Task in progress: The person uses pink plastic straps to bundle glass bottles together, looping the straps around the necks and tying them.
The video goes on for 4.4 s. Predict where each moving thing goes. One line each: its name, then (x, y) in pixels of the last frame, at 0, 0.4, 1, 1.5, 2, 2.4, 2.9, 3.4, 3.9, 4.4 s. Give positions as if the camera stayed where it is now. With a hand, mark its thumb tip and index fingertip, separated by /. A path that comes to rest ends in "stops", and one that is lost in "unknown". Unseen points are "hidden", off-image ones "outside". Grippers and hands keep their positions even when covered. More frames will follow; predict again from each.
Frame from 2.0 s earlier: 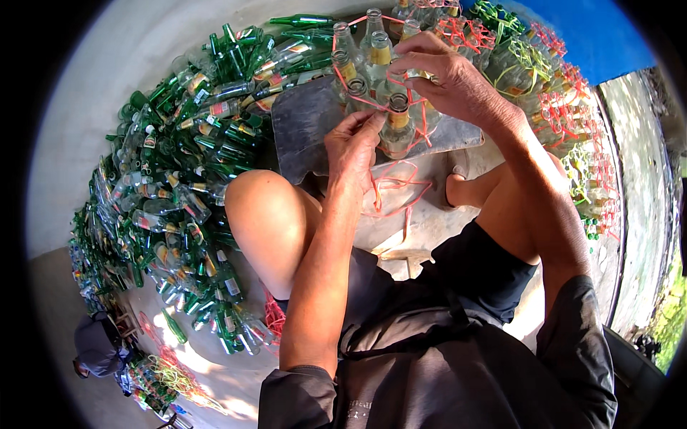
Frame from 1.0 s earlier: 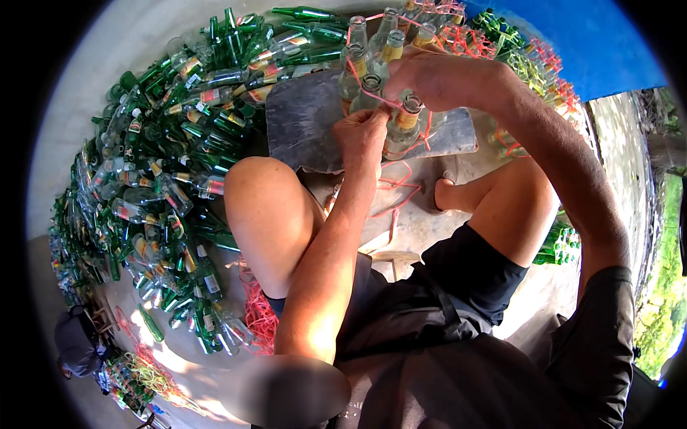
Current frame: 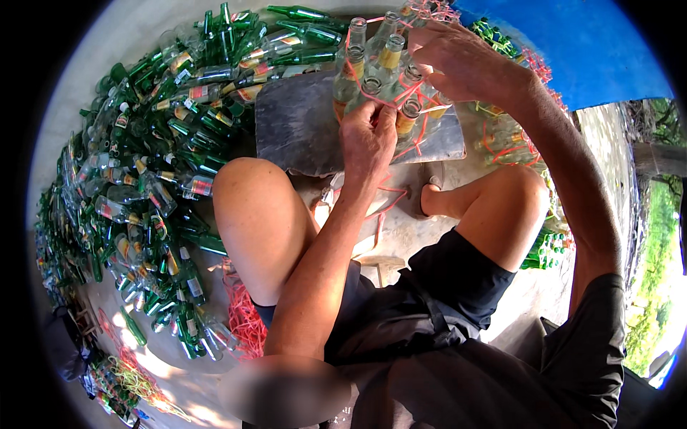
pink plastic strap: (393, 102) (394, 105) (396, 104) (390, 106) (381, 105) (367, 98) (375, 97) (371, 94) (367, 95) (356, 87)
left hand: (393, 106)/(392, 114) (393, 106)/(397, 110) (393, 107)/(400, 108) (388, 106)/(394, 113) (372, 107)/(375, 108) (358, 102)/(356, 107) (361, 95)/(352, 98) (371, 71)/(363, 66) (349, 74)/(346, 73) (351, 75)/(349, 76)
right hand: (432, 70)/(430, 66) (433, 62)/(432, 61) (419, 48)/(413, 55) (418, 63)/(417, 70) (405, 110)/(417, 101) (394, 114)/(399, 95) (392, 114)/(400, 97) (393, 116)/(398, 96) (412, 98)/(414, 85) (402, 79)/(408, 72)

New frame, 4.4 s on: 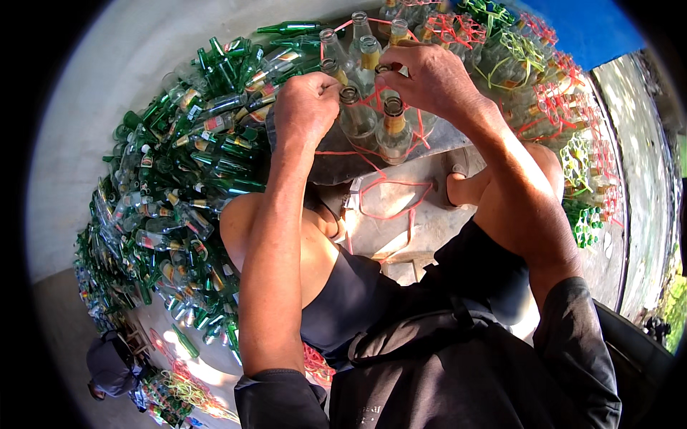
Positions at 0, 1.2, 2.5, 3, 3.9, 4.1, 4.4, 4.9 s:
pink plastic strap: (346, 97) (337, 103) (373, 107) (385, 108) (396, 105) stops
left hand: (337, 86)/(337, 87) (336, 98)/(341, 99) (378, 110)/(379, 108) (393, 112)/(393, 110) (401, 112)/(403, 107) (398, 113)/(399, 110) (397, 113)/(400, 113) (396, 110)/(393, 121)
right hand: (384, 79)/(391, 70) (422, 101)/(427, 79) (422, 111)/(436, 100) (428, 97)/(438, 87) (420, 109)/(417, 88) (417, 110)/(413, 86) (418, 110)/(414, 85) (417, 95)/(411, 82)

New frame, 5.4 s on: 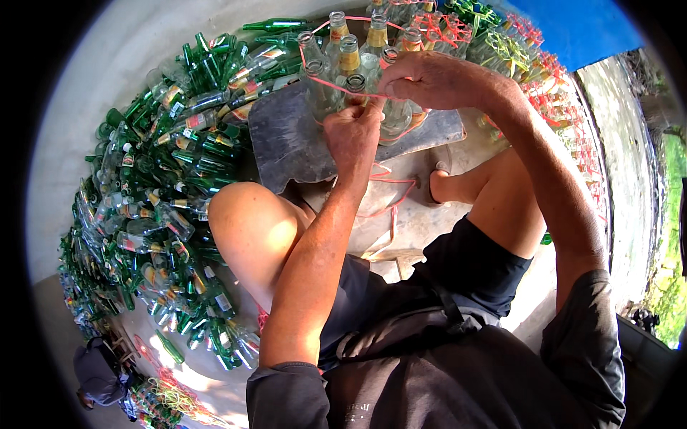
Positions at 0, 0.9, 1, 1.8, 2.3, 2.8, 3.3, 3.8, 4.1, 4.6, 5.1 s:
pink plastic strap: (380, 97) (380, 97) (379, 97) (376, 95) (374, 92) (381, 92) (384, 92) (386, 91) (388, 90) (372, 92) (356, 93)
left hand: (383, 96)/(380, 117) (382, 93)/(379, 116) (383, 94)/(381, 117) (375, 94)/(372, 109) (376, 93)/(371, 109) (378, 95)/(374, 104) (380, 97)/(378, 98) (381, 95)/(381, 97) (382, 94)/(384, 95) (364, 98)/(368, 109) (351, 96)/(349, 97)
right hand: (393, 90)/(388, 89) (394, 92)/(382, 92) (394, 92)/(382, 93) (393, 93)/(386, 96) (413, 83)/(384, 88) (406, 64)/(404, 61) (412, 46)/(416, 40) (403, 38)/(402, 38) (394, 33)/(388, 37) (400, 32)/(396, 36) (391, 103)/(395, 79)

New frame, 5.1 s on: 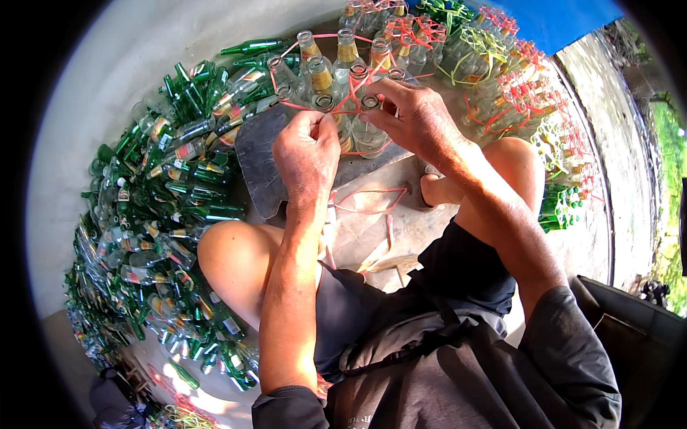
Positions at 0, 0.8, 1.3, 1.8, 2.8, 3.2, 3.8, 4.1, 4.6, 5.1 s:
pink plastic strap: (333, 112) (326, 112) (328, 115) (356, 114) (358, 108) (349, 111) (340, 114) (343, 114) (334, 116) (338, 114)
left hand: (329, 115)/(327, 116) (319, 118)/(318, 100) (324, 119)/(323, 103) (354, 122)/(346, 111) (349, 105)/(338, 101) (346, 88)/(330, 88) (327, 97)/(323, 104) (328, 106)/(325, 114) (334, 121)/(331, 120) (340, 121)/(339, 122)
right hand: (368, 118)/(370, 93) (365, 119)/(376, 102) (370, 115)/(371, 90) (392, 100)/(381, 76) (390, 101)/(383, 81) (390, 102)/(383, 81) (392, 100)/(386, 77) (391, 102)/(385, 78) (391, 103)/(386, 76) (396, 95)/(387, 73)

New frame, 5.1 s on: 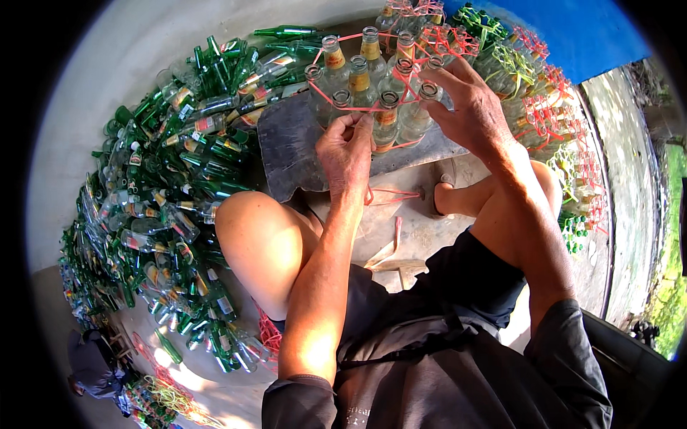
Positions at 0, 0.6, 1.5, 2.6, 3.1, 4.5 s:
left hand: (370, 116)/(369, 117) (379, 111)/(376, 122) (373, 112)/(373, 129) (371, 109)/(376, 118) (371, 107)/(379, 114) (373, 113)/(383, 118)
right hand: (429, 99)/(424, 77) (378, 91)/(372, 95) (394, 95)/(388, 99) (394, 67)/(397, 64) (388, 46)/(390, 45) (353, 49)/(363, 42)

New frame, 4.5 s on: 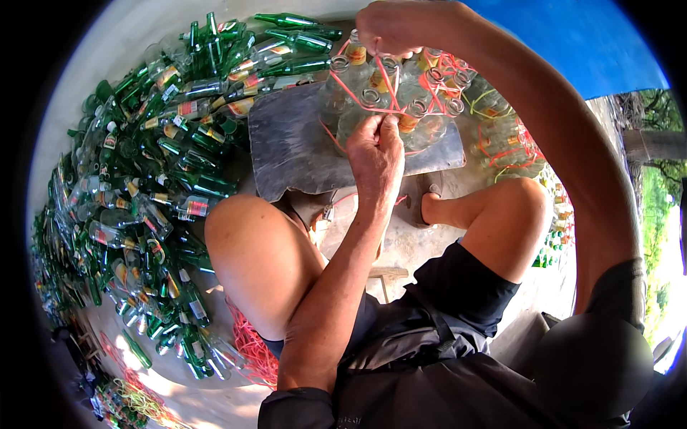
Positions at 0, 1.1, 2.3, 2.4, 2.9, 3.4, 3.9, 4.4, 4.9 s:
pink plastic strap: (393, 110) (380, 114) (381, 106) (374, 105) (353, 106) (347, 103) (345, 97) (351, 99) (354, 98)
left hand: (391, 118)/(399, 125) (381, 123)/(386, 127) (371, 98)/(359, 105) (367, 90)/(357, 94) (347, 81)/(340, 82) (346, 93)/(343, 91) (348, 97)/(340, 94) (353, 102)/(346, 102) (353, 99)/(347, 103)
right hand: (377, 48)/(388, 43) (405, 115)/(411, 106) (406, 111)/(404, 106) (406, 111)/(404, 106) (404, 111)/(404, 105) (400, 110)/(403, 105) (399, 107)/(403, 93) (405, 88)/(396, 79) (379, 90)/(355, 98)

